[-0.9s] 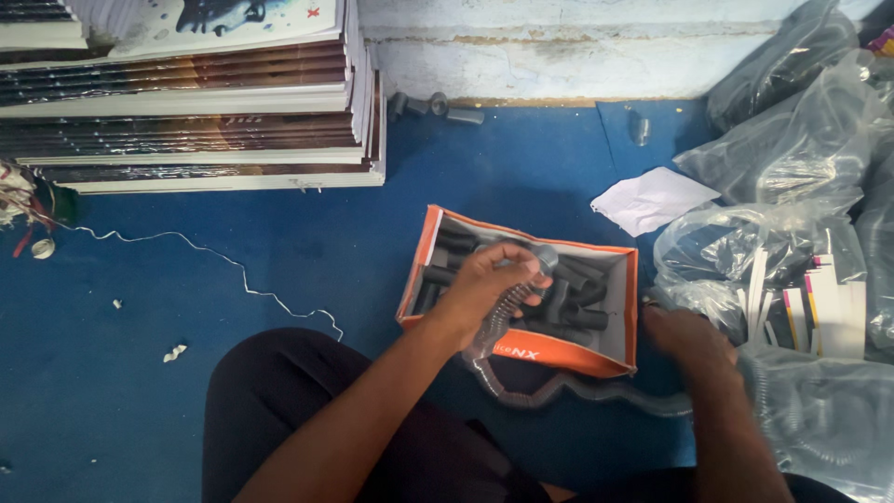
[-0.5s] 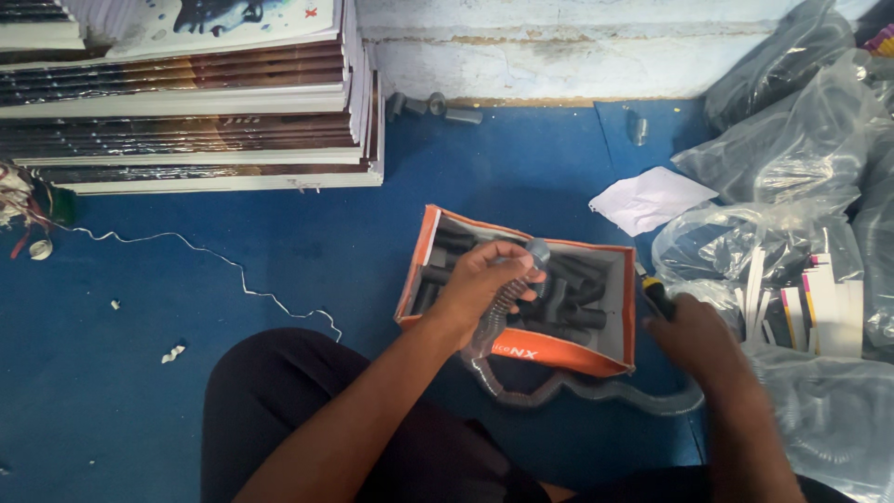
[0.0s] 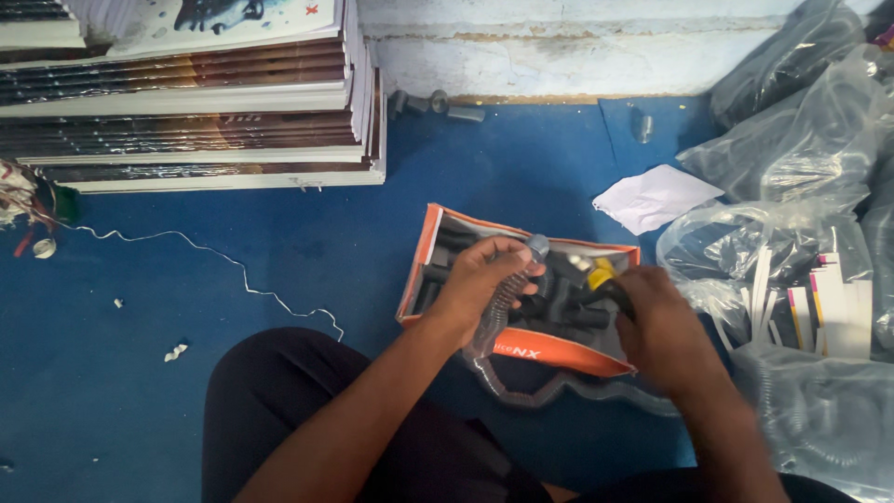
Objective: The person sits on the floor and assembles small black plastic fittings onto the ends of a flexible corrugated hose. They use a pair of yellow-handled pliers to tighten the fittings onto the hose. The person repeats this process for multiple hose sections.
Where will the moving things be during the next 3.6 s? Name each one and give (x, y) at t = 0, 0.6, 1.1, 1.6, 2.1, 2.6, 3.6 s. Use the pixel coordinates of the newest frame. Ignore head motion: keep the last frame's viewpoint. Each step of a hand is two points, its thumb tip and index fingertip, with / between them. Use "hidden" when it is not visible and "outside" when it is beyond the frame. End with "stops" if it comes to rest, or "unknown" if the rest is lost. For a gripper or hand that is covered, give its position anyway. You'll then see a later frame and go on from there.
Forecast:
yellow and black pliers: (603, 279) (578, 290) (571, 299) (609, 280) (659, 288) (646, 297) (650, 339)
dark grey plastic elbow fitting: (536, 247) (538, 252) (535, 261) (526, 263) (492, 256) stops
left hand: (524, 254)/(531, 255) (527, 257)/(533, 256) (529, 262)/(532, 263) (525, 263)/(524, 271) (539, 291)/(534, 290) (570, 360)/(561, 363) (559, 342)/(552, 344)
right hand: (623, 318)/(619, 284) (604, 326)/(597, 291) (576, 325)/(598, 305) (605, 299)/(623, 292) (656, 293)/(682, 311) (640, 303)/(644, 319) (669, 367)/(677, 368)

